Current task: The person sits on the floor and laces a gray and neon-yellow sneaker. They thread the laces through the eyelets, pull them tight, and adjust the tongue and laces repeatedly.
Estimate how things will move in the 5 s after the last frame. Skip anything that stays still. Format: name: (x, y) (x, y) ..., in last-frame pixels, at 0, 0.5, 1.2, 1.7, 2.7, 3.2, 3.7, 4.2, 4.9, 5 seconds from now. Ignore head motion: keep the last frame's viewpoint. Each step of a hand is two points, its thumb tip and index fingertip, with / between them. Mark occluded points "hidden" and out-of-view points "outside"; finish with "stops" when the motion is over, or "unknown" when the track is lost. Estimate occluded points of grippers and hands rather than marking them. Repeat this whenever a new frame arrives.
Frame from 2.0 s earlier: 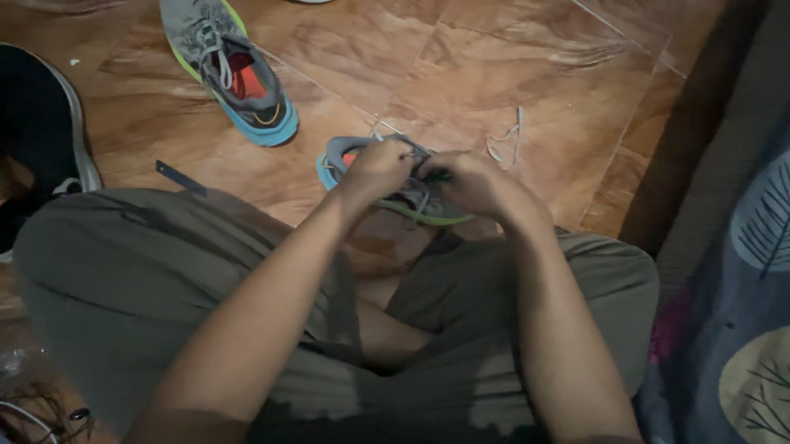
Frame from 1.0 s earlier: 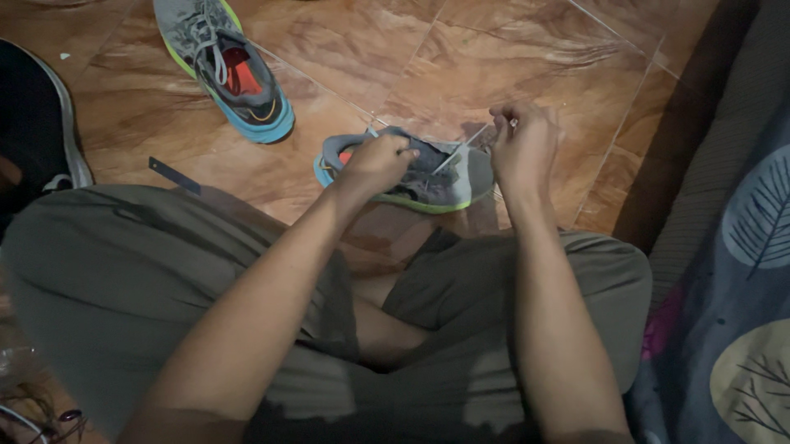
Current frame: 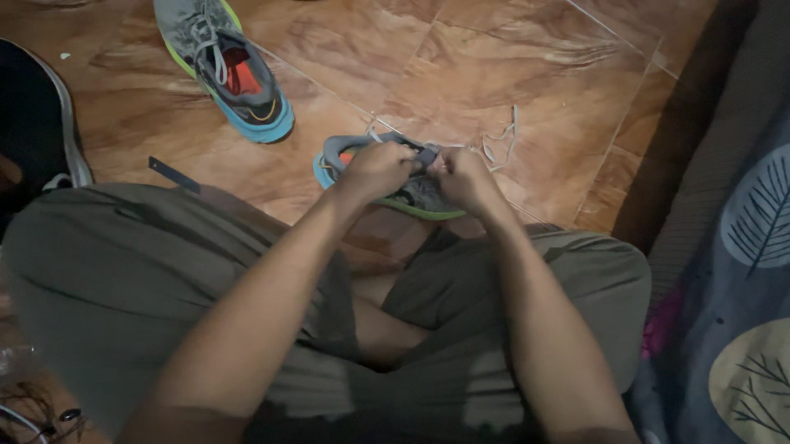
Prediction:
gray and neon-yellow sneaker: (400, 180) (400, 183) (403, 180) (401, 167) (398, 162) (400, 174) stops
light gray shoelace: (457, 150) (457, 154) (450, 147) (462, 127) (444, 129) (435, 132) (443, 137) stops
left hand: (415, 163)/(411, 165) (425, 174)/(409, 173) (413, 191)/(420, 174) (417, 151)/(419, 143) (406, 124)/(411, 123) (425, 139)/(432, 136) stops
right hand: (433, 170)/(438, 173) (429, 172)/(435, 187) (434, 164)/(445, 180) (483, 120)/(482, 125) (447, 137)/(449, 138) (437, 138)/(439, 138) (448, 139)/(448, 143) (450, 139)/(451, 139) (444, 138)/(445, 134) (442, 139)/(446, 136)

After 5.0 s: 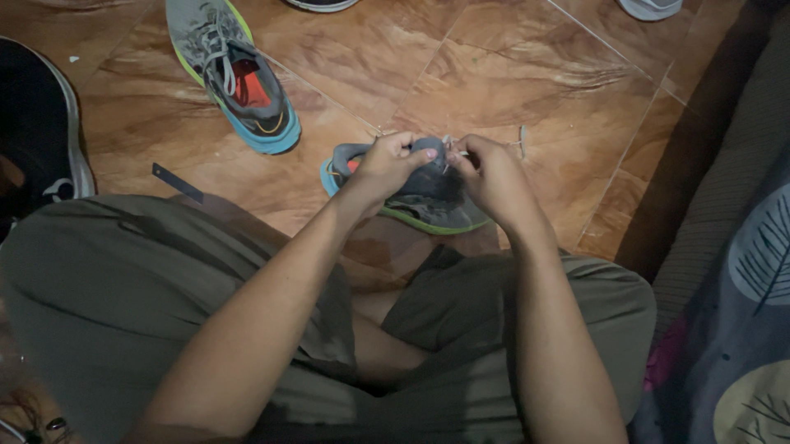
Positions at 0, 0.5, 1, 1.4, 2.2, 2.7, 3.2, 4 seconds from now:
left hand: (433, 154)/(437, 151) (433, 152)/(436, 151) (430, 149)/(432, 150) (439, 163)/(439, 150) (439, 176)/(443, 159) (438, 176)/(444, 156) (437, 180)/(442, 154) (433, 167)/(431, 149)
right hand: (451, 158)/(454, 155) (454, 154)/(458, 161) (442, 153)/(451, 150) (453, 159)/(455, 173) (457, 152)/(456, 163) (449, 160)/(450, 172) (449, 163)/(449, 178) (447, 167)/(443, 163)

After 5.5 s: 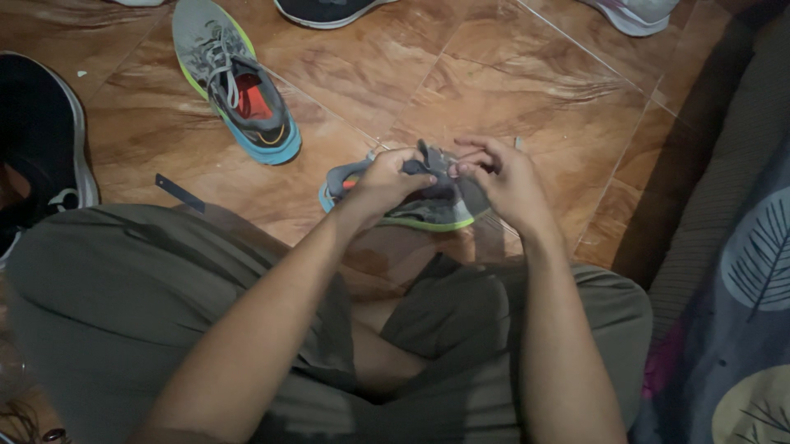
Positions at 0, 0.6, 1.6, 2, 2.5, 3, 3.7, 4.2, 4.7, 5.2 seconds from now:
gray and neon-yellow sneaker: (405, 197) (404, 197) (403, 196) (404, 197) (402, 194) (406, 185) (407, 185) (405, 186) (400, 184) (384, 176)
light gray shoelace: (452, 160) (449, 172) (449, 174) (447, 175) (438, 168) (442, 170) (452, 182) (452, 150) (461, 175) (481, 158)
left hand: (436, 181)/(437, 173) (435, 175)/(437, 170) (434, 172)/(438, 165) (435, 174)/(435, 167) (427, 167)/(423, 163) (420, 158)/(415, 155) (425, 163)/(420, 160) (422, 164)/(417, 159) (413, 157)/(408, 155) (392, 145)/(385, 143)
right hand: (462, 167)/(457, 145) (461, 181)/(456, 171) (459, 181)/(453, 174) (450, 182)/(452, 176) (438, 186)/(435, 174) (452, 185)/(455, 179) (482, 214)/(486, 222) (450, 178)/(460, 162) (481, 186)/(480, 192) (520, 152)/(522, 183)

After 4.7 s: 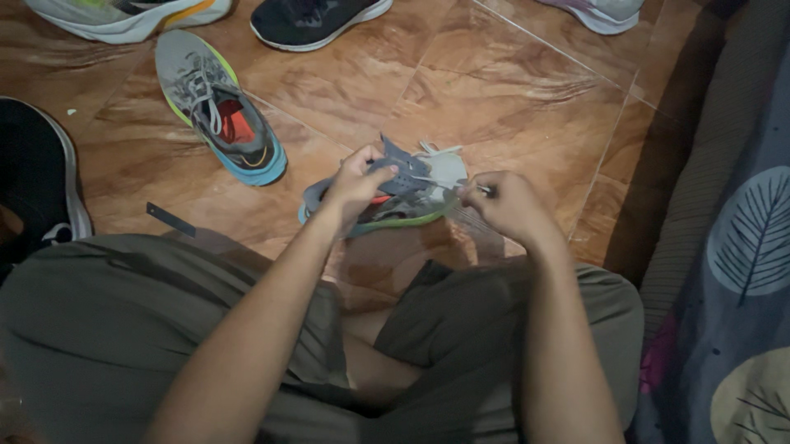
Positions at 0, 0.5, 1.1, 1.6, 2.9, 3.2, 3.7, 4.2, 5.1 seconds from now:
gray and neon-yellow sneaker: (384, 195) (368, 188) (353, 182) (349, 177) (312, 164) (330, 171) (348, 177) (355, 182) (357, 182)
light gray shoelace: (442, 183) (462, 164) (474, 155) (495, 159) (500, 163) (436, 206) (420, 193) (398, 173) (434, 164)
left hand: (395, 168)/(390, 166) (373, 157)/(367, 156) (352, 149)/(347, 148) (341, 144)/(334, 145) (295, 131)/(285, 125) (330, 137)/(324, 133) (360, 149)/(358, 146) (370, 154)/(367, 150) (364, 155)/(371, 160)
right hand: (462, 192)/(462, 198) (499, 157)/(503, 186) (577, 145)/(571, 155) (649, 162)/(637, 182) (739, 225)/(709, 210) (632, 140)/(625, 149) (433, 164)/(440, 163) (391, 178)/(397, 176) (479, 151)/(483, 163)

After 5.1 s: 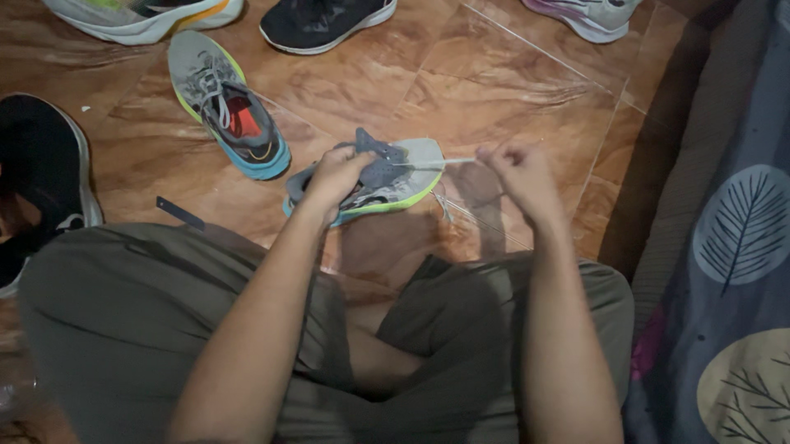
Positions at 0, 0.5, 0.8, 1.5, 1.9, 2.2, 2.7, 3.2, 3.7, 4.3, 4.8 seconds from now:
gray and neon-yellow sneaker: (367, 181) (366, 184) (366, 179) (364, 178) (367, 180) (366, 179) (366, 179) (370, 173) (367, 167) (380, 176) (387, 186)
light gray shoelace: (442, 164) (464, 162) (436, 199) (437, 199) (449, 209) (457, 212) (434, 189) (409, 172) (400, 163) (395, 204) (412, 211)
left hand: (374, 154)/(381, 160) (381, 164)/(380, 168) (378, 154)/(378, 155) (371, 158)/(368, 144) (382, 170)/(381, 159) (381, 167)/(383, 160) (373, 167)/(374, 163) (371, 191)/(368, 172) (365, 164)/(377, 157) (377, 167)/(388, 161) (394, 158)/(403, 143)
right hand: (486, 151)/(490, 163) (522, 139)/(532, 136) (505, 164)/(514, 161) (452, 217)/(453, 219) (482, 186)/(477, 181) (521, 149)/(513, 131) (451, 167)/(440, 149) (421, 168)/(416, 158) (421, 161)/(417, 153) (414, 163)/(411, 162) (420, 171)/(413, 170)

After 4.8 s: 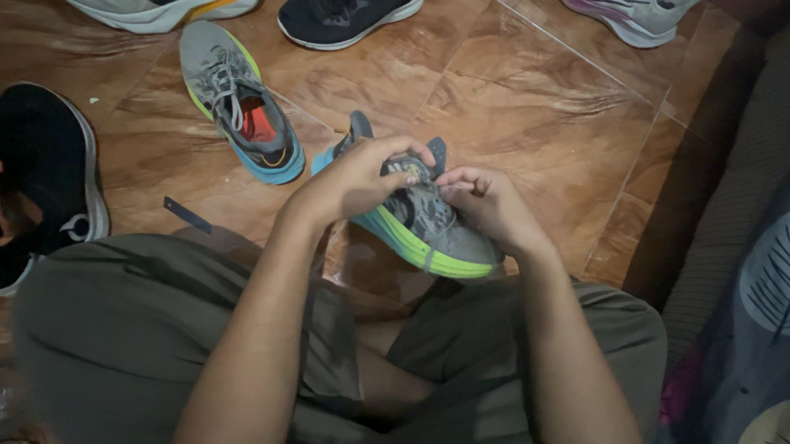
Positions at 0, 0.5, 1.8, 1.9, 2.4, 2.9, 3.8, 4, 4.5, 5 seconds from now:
gray and neon-yellow sneaker: (407, 210) (408, 208) (417, 213) (419, 212) (427, 206) (420, 203) (424, 199) (427, 207) (428, 204) (404, 195)
light gray shoelace: (432, 234) (436, 233) (452, 232) (452, 232) (451, 226) (436, 221) (441, 235) (437, 239) (435, 231) (424, 217)
left hand: (417, 180)/(428, 163) (411, 171)/(421, 160) (426, 161)/(437, 159) (426, 159)/(438, 159) (384, 112)/(406, 107) (437, 150)/(447, 146) (442, 138)/(456, 143) (444, 142)/(457, 142) (440, 139)/(444, 134) (425, 136)/(431, 131)
right hand: (443, 191)/(435, 189) (455, 189)/(449, 188) (456, 192)/(454, 184) (458, 191)/(454, 182) (463, 182)/(464, 175) (465, 183)/(463, 177) (464, 204)/(454, 193) (455, 205)/(445, 190) (454, 198)/(451, 191) (437, 201)/(441, 177)

